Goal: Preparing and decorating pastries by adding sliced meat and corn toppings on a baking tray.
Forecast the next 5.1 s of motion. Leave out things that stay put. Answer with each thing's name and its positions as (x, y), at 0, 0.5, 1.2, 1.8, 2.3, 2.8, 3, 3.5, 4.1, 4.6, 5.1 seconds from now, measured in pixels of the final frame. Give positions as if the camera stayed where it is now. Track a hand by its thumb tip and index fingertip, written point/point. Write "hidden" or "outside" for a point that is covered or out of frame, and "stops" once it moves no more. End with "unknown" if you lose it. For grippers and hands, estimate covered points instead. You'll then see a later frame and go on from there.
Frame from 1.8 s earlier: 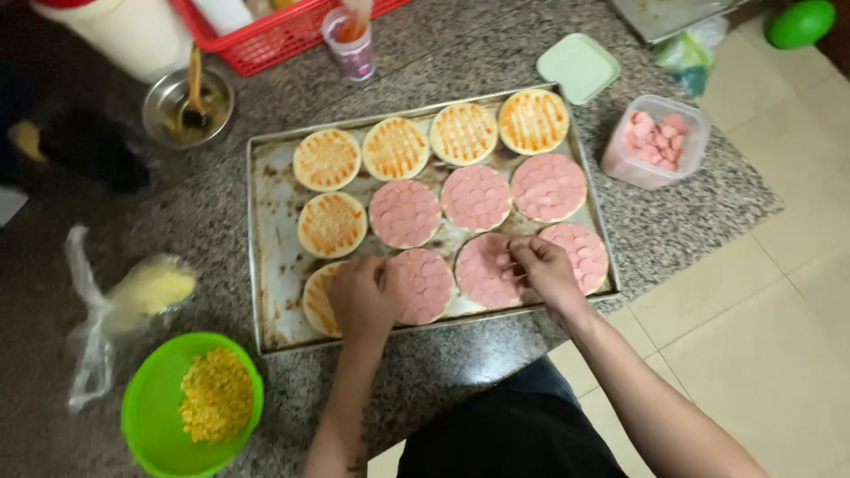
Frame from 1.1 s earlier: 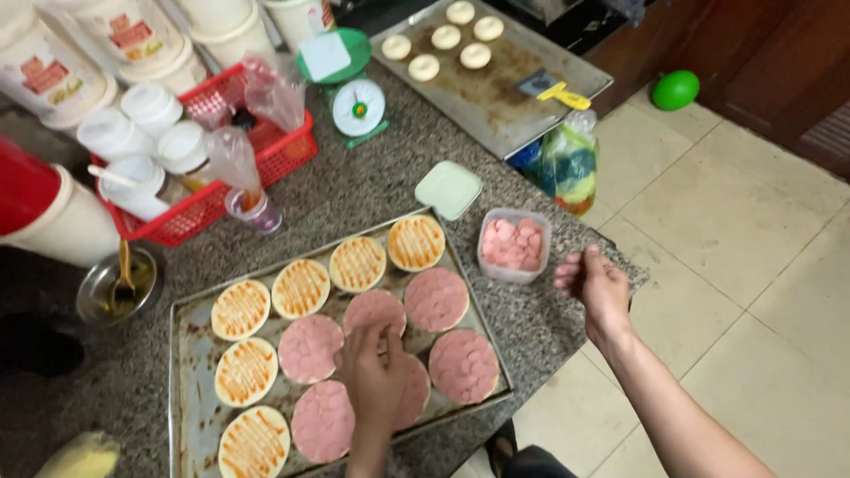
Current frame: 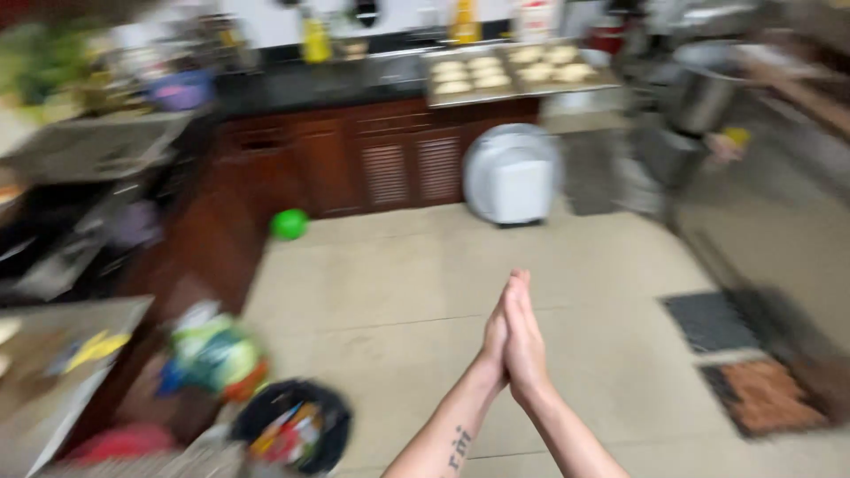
left hand: (510, 290)/(522, 277) (689, 140)/(713, 147) outside outside outside outside outside outside outside outside outside
right hand: (519, 295)/(518, 277) (804, 147)/(847, 127) outside outside outside outside outside outside outside outside outside

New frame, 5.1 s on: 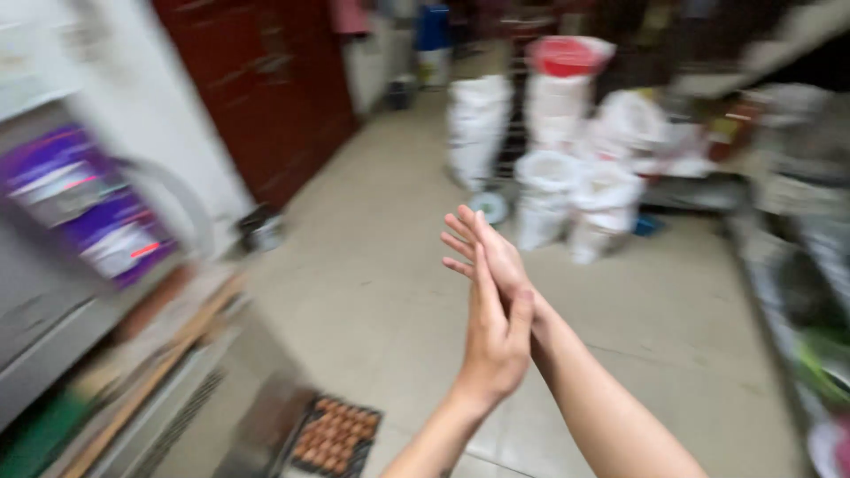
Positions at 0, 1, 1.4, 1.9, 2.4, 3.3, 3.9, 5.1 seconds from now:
left hand: (532, 293)/(483, 246) (763, 149)/(783, 143) outside outside outside outside outside outside
right hand: (480, 214)/(464, 211) outside outside outside outside outside outside outside

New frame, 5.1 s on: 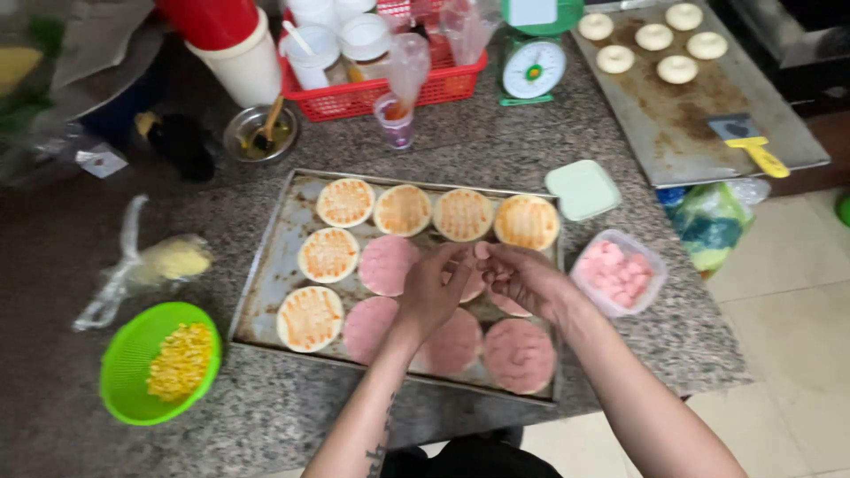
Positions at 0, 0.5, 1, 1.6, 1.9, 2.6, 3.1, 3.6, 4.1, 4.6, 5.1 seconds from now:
metal baking tray of pastries: (405, 279) (405, 279) (419, 272) (435, 278) (427, 278) stops
handful of pink sausage slices: (494, 270) (348, 287) (371, 290) (396, 293) (378, 287) (314, 278) (330, 264) (329, 246) (335, 248) (326, 259) (319, 264)
pink sausage slice: hidden hidden hidden hidden hidden (295, 262) (281, 254) hidden hidden hidden (304, 237)
left hand: (471, 264)/(470, 249) (278, 256)/(280, 253) (231, 283)/(239, 288) (252, 282)/(260, 288) (230, 304)/(240, 313) (286, 263)/(291, 271) (293, 253)/(292, 252) (311, 244)/(308, 247) (303, 238)/(296, 243) (314, 259)/(307, 253) (299, 256)/(300, 258)
right hand: (490, 247)/(487, 258) (338, 268)/(337, 269) (362, 276)/(366, 267) (391, 275)/(396, 266) (370, 272)/(378, 262) (304, 268)/(307, 266) (318, 259)/(324, 252) (326, 237)/(331, 230) (336, 235)/(337, 229) (322, 247)/(323, 243) (310, 256)/(316, 253)

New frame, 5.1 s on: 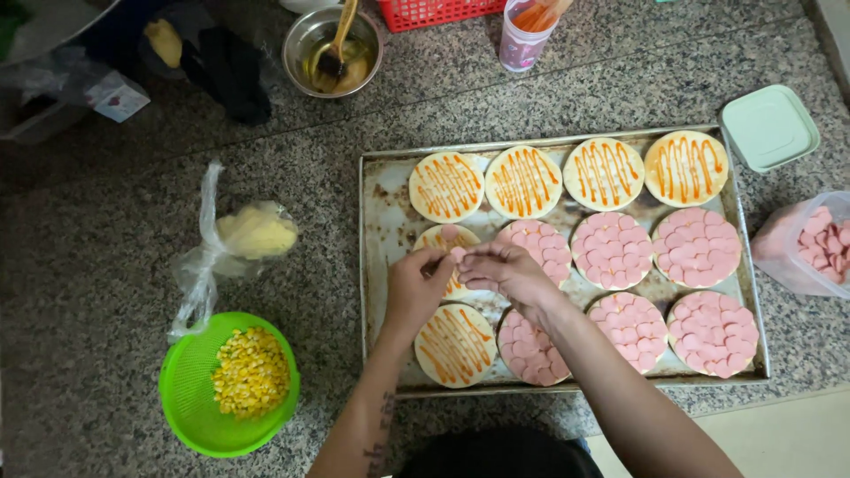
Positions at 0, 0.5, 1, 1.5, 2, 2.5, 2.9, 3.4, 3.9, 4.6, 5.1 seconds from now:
handful of pink sausage slices: (475, 270) (475, 268) (494, 260) (489, 262) (477, 270) (474, 275) (489, 266) (490, 268) (483, 275) (500, 284) (504, 283)
pink sausage slice: hidden hidden hidden hidden (469, 262) (447, 266) (447, 263) (445, 259) (447, 261) stops
pink sausage slice: hidden hidden hidden hidden hidden hidden hidden hidden (470, 265) (430, 274) (447, 277)
left hand: (453, 262)/(450, 262) (443, 259)/(437, 260) (447, 246)/(440, 252) (442, 245)/(433, 253) (465, 265)/(465, 255) (451, 263)/(446, 265) (455, 270)/(450, 276) (443, 258)/(434, 264) (470, 269)/(472, 257) (439, 267)/(433, 269) (447, 276)/(440, 286)
right hand: (468, 263)/(464, 253) (471, 259)/(463, 251) (497, 251)/(486, 239) (488, 252)/(483, 248) (476, 255)/(469, 252) (476, 264)/(465, 255) (493, 254)/(482, 243) (486, 258)/(481, 252) (480, 270)/(470, 260) (488, 263)/(485, 261) (498, 255)/(495, 261)

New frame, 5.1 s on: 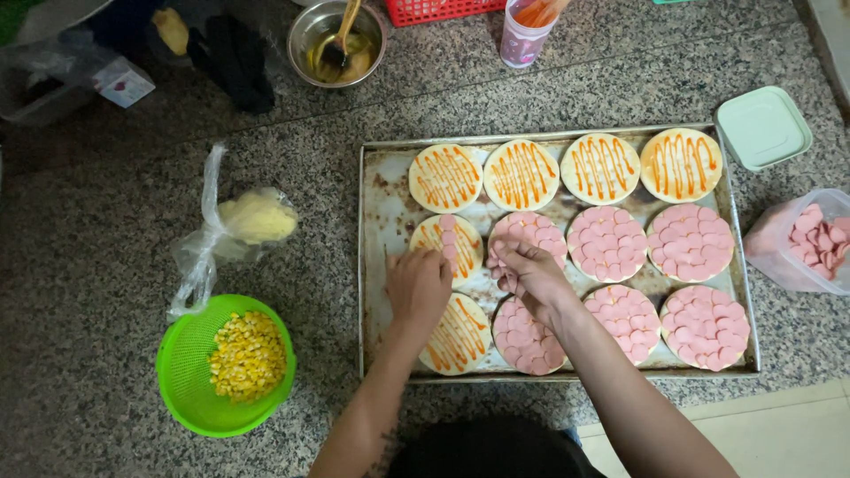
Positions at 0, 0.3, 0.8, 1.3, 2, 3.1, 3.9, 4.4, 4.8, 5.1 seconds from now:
handful of pink sausage slices: (503, 270) (498, 269) (484, 274) (491, 270) (491, 278) (502, 273) (477, 271) (478, 244) stops
pink sausage slice: hidden hidden hidden hidden (478, 262) (449, 277) stops
pink sausage slice: hidden hidden hidden hidden hidden hidden (465, 259) (419, 217) (425, 211) (426, 212)
left hand: (447, 263)/(440, 272) (448, 261)/(440, 270) (471, 263)/(462, 265) (457, 271)/(453, 272) (481, 289)/(479, 288) (452, 277)/(442, 286) (462, 265)/(459, 260) (420, 213)/(413, 219) (426, 209)/(418, 211) (425, 208)/(417, 210)
right hand: (498, 242)/(495, 248) (501, 236)/(490, 248) (485, 243)/(474, 256) (494, 249)/(480, 249) (485, 258)/(478, 252) (498, 256)/(493, 255) (466, 269)/(463, 251) (478, 236)/(470, 225) (480, 227)/(472, 222) (484, 223)/(474, 220)

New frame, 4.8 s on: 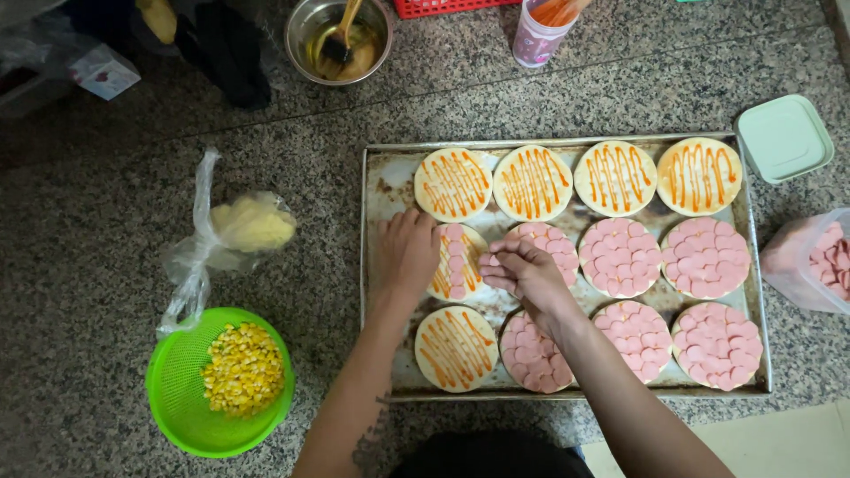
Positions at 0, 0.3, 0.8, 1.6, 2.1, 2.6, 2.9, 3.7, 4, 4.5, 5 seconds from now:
handful of pink sausage slices: (497, 266) (495, 266) (487, 275) (630, 304) (650, 307) (643, 312) (599, 324) (511, 304) (505, 292) (504, 280) (498, 271)
pink sausage slice: (438, 232) (439, 232) hidden hidden (451, 248) stops
left hand: (439, 231)/(430, 232) (439, 229)/(430, 230) (475, 271)/(472, 264) (508, 274)/(502, 281) (552, 302)/(544, 304) (553, 303)/(541, 306) (602, 334)/(599, 316) (499, 296)/(497, 292) (492, 295)/(489, 295) (446, 255)/(439, 256) (434, 249)/(426, 256)
right hand: (498, 254)/(490, 247) (503, 250)/(491, 245) (496, 259)/(483, 249) (647, 277)/(633, 275) (657, 292)/(644, 283) (663, 284)/(620, 287) (615, 279)/(569, 278) (517, 285)/(507, 284) (501, 272)/(502, 273) (505, 263)/(499, 257) (498, 264)/(494, 258)

